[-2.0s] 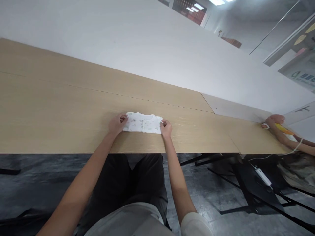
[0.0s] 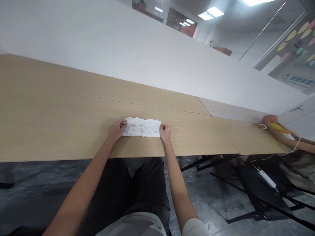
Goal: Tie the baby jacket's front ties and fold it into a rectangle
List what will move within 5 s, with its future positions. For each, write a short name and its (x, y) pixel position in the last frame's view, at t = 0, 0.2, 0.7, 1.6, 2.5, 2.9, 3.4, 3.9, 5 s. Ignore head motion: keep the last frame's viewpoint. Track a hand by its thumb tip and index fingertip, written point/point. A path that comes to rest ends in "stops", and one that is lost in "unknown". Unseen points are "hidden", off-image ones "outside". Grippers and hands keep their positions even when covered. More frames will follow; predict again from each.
white patterned baby jacket: (143, 128) (143, 128) (143, 128) (143, 128) (143, 128) (143, 128) (143, 129) (143, 124) (146, 142)
right hand: (162, 127)/(160, 126) (162, 127)/(160, 126) (162, 127)/(160, 126) (162, 127)/(160, 126) (162, 126)/(161, 124) (155, 127)/(154, 127) (157, 125)/(157, 122) (161, 119)/(163, 119) (162, 123)/(166, 123)

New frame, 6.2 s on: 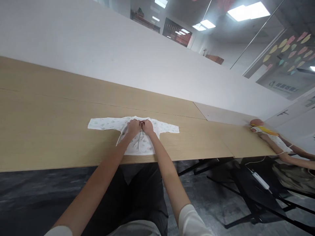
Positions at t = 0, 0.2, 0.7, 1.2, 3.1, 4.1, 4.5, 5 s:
right hand: (143, 123)/(140, 124) (144, 124)/(141, 123) (145, 124)/(142, 124) (144, 124)/(142, 122) (142, 130)/(143, 132) (144, 128)/(145, 126) (141, 132)/(144, 134) (141, 138)/(141, 139)

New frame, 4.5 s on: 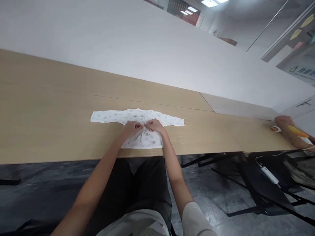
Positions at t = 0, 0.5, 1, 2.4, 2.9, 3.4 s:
left hand: (142, 126)/(140, 129) (144, 132)/(142, 132) (143, 132)/(143, 132) (145, 131)/(144, 131) (140, 117)/(141, 119) (144, 117)/(145, 117)
right hand: (144, 125)/(147, 128) (144, 132)/(144, 133) (145, 132)/(145, 133) (145, 130)/(146, 131) (148, 115)/(148, 117) (147, 117)/(144, 115)

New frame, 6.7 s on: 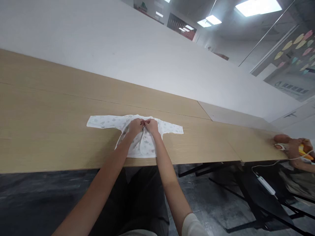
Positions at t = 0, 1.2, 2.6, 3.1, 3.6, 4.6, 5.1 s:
left hand: (143, 123)/(144, 123) (142, 122)/(144, 121) (141, 122)/(144, 121) (141, 123)/(144, 124) (139, 125)/(139, 127) (143, 129)/(144, 130) (142, 128)/(144, 128)

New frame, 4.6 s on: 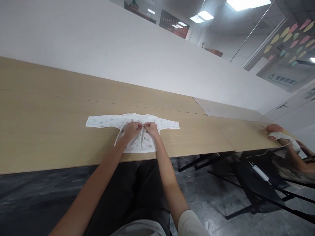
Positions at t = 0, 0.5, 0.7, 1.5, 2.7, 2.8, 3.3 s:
right hand: (144, 127)/(143, 127) (142, 127)/(141, 127) (143, 126)/(142, 126) (143, 127)/(142, 123) (144, 127)/(142, 126) (144, 127)/(142, 127) (139, 130)/(141, 134)

